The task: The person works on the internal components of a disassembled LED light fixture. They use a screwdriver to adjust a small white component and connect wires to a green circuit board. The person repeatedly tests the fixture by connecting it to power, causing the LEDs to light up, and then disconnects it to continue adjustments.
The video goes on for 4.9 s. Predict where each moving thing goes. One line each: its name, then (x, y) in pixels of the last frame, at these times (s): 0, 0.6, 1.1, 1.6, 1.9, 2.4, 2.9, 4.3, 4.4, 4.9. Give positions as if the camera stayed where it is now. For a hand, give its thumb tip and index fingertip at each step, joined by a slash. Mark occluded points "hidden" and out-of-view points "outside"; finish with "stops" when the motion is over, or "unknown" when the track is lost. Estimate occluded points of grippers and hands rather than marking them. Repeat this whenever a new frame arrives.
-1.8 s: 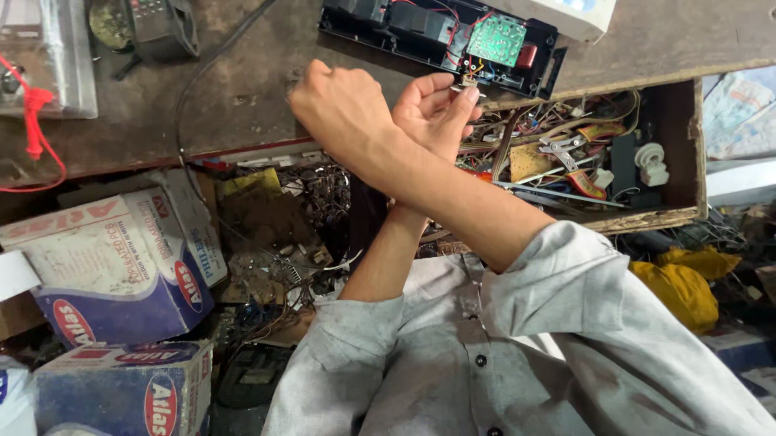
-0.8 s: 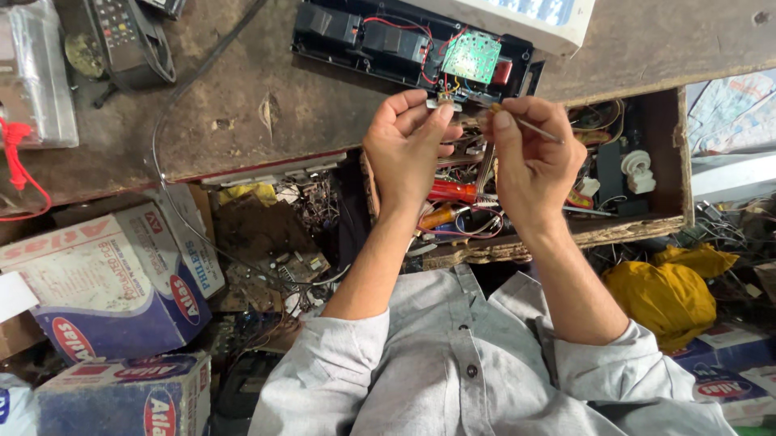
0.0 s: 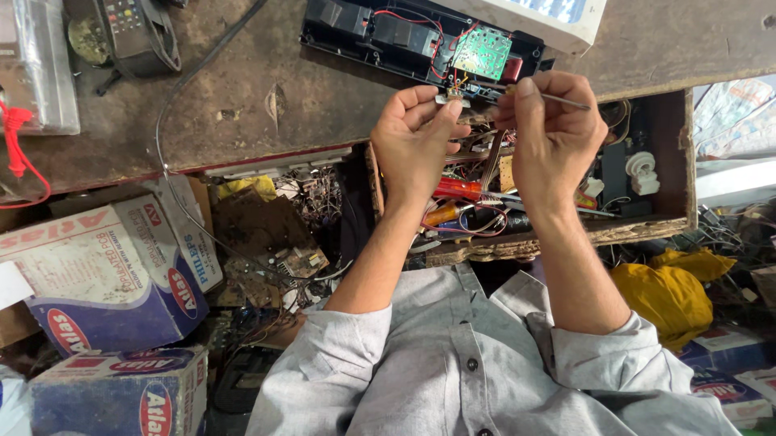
small yellow-collared screwdriver: (526, 93) (515, 71) (518, 136) (513, 133) (504, 135) (497, 135) (493, 131) (509, 139) stops
right hand: (528, 80)/(527, 84) (509, 61)/(509, 63) (511, 137)/(521, 126) (503, 130)/(515, 120) (494, 131)/(503, 123) (487, 125)/(490, 116) (482, 122)/(484, 112) (499, 128)/(506, 121) (498, 127)/(503, 120) (498, 123)/(502, 116)

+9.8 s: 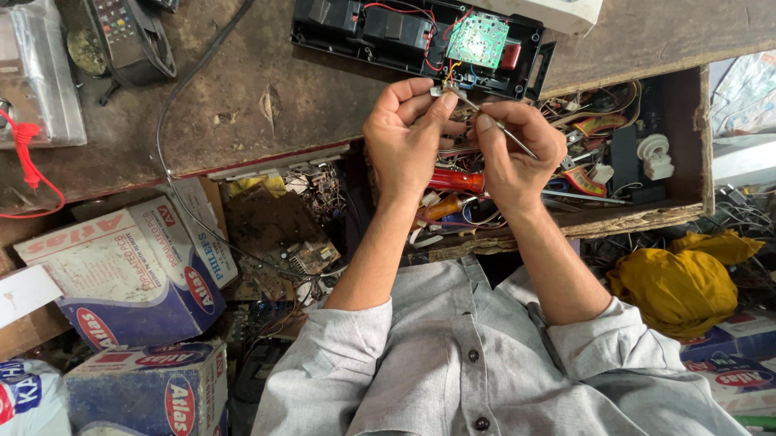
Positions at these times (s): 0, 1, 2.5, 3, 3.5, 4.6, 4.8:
small yellow-collared screwdriver: (495, 122) (529, 91) (515, 86) (583, 148) (564, 150) (627, 156) (631, 158)
small white wired switch: (447, 90) (452, 82) (459, 76) (370, 119) (387, 95) (454, 81) (453, 84)
left hand: (448, 95)/(435, 84) (454, 86)/(437, 75) (482, 93)/(450, 61) (401, 116)/(380, 100) (410, 105)/(377, 82) (480, 89)/(443, 70) (480, 87)/(443, 71)
right hand: (488, 115)/(487, 109) (531, 129)/(523, 97) (497, 115)/(500, 79) (555, 159)/(573, 137) (543, 156)/(554, 143) (598, 153)/(613, 143) (601, 154)/(617, 144)

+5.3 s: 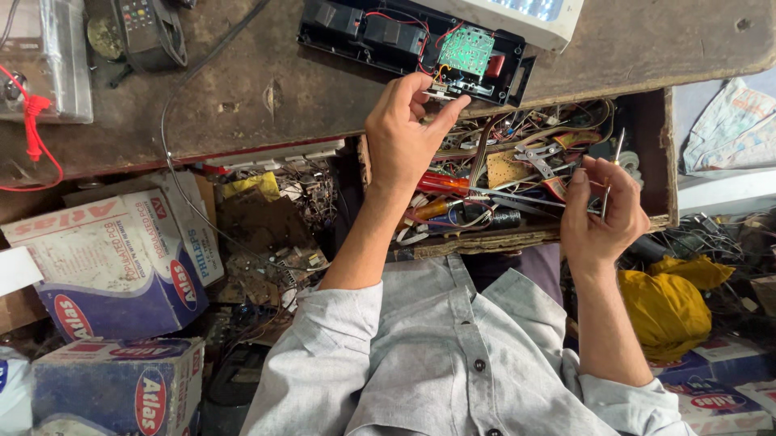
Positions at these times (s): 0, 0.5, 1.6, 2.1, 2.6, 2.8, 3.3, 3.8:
small white wired switch: (440, 94) (440, 92) (439, 91) (425, 84) stops
left hand: (461, 98)/(430, 83) (462, 97)/(433, 81) (458, 97)/(434, 81) (438, 94)/(417, 56) (443, 90)/(416, 48) (447, 90)/(418, 50) (446, 82)/(426, 54) (445, 81)/(428, 56)

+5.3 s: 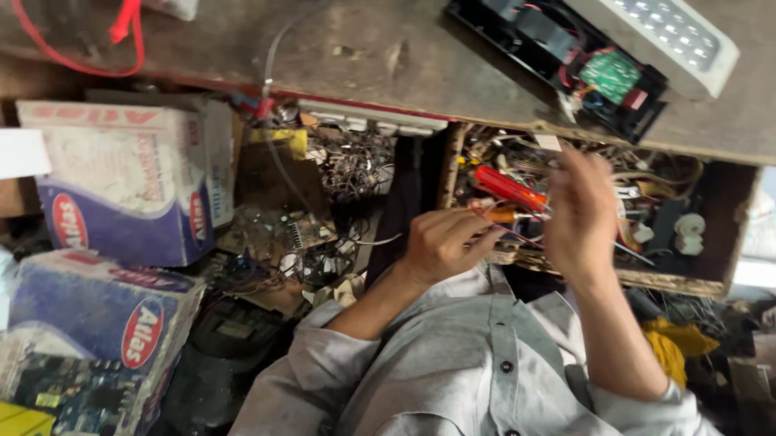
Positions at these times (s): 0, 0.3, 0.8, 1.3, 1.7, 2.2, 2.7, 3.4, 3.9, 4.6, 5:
small yellow-collared screwdriver: hidden (363, 60) (384, 68) stops
small white wired switch: (567, 105) (567, 105) (567, 105) (551, 94) (550, 92) (547, 89) (561, 85) (559, 89) (552, 106) stops
wooden drawer full of tools: (594, 203) (594, 203) (594, 203) (594, 203) (594, 203) (594, 203) (594, 203) (594, 203) (594, 203) (593, 194) (596, 165)
left hand: (501, 232)/(486, 226) (494, 222)/(476, 219) (520, 199)/(511, 193) (570, 91)/(564, 88) (572, 93)/(565, 88) (566, 91)/(565, 84) (583, 82)/(568, 74) (577, 85)/(563, 88) (542, 182)/(520, 187) (466, 234)/(445, 253) (490, 192)/(459, 217)
right hand: (561, 175)/(561, 158) (380, 71)/(367, 55) (629, 188)/(628, 186) (665, 206)/(667, 210) (667, 204)/(669, 208) (669, 201)/(670, 206) (672, 201)/(675, 203) (670, 198)/(672, 204) (669, 223)/(669, 227) (588, 253)/(599, 265) (600, 197)/(612, 206)

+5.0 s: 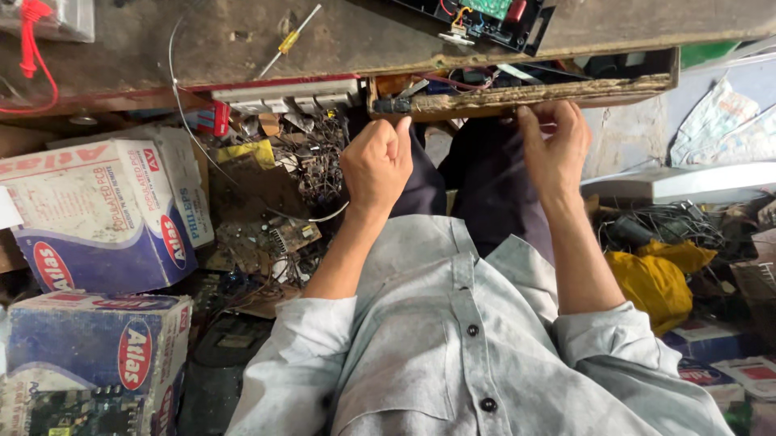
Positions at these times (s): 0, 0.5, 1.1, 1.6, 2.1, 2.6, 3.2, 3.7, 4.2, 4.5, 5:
black lamp housing with green circuit board: (467, 10) (467, 10) (467, 10) (467, 10) outside outside outside stops
left hand: (409, 125)/(385, 155) (437, 190)/(425, 201) (431, 126)/(420, 79) (431, 125)/(425, 76) (427, 118)/(422, 76) (426, 110)/(421, 71) outside outside outside outside outside
right hand: (524, 111)/(538, 118) (482, 112)/(513, 84) (483, 104)/(518, 77) (514, 68)/(543, 52) (512, 37)/(531, 20) (571, 15)/(579, 1) outside outside outside outside outside

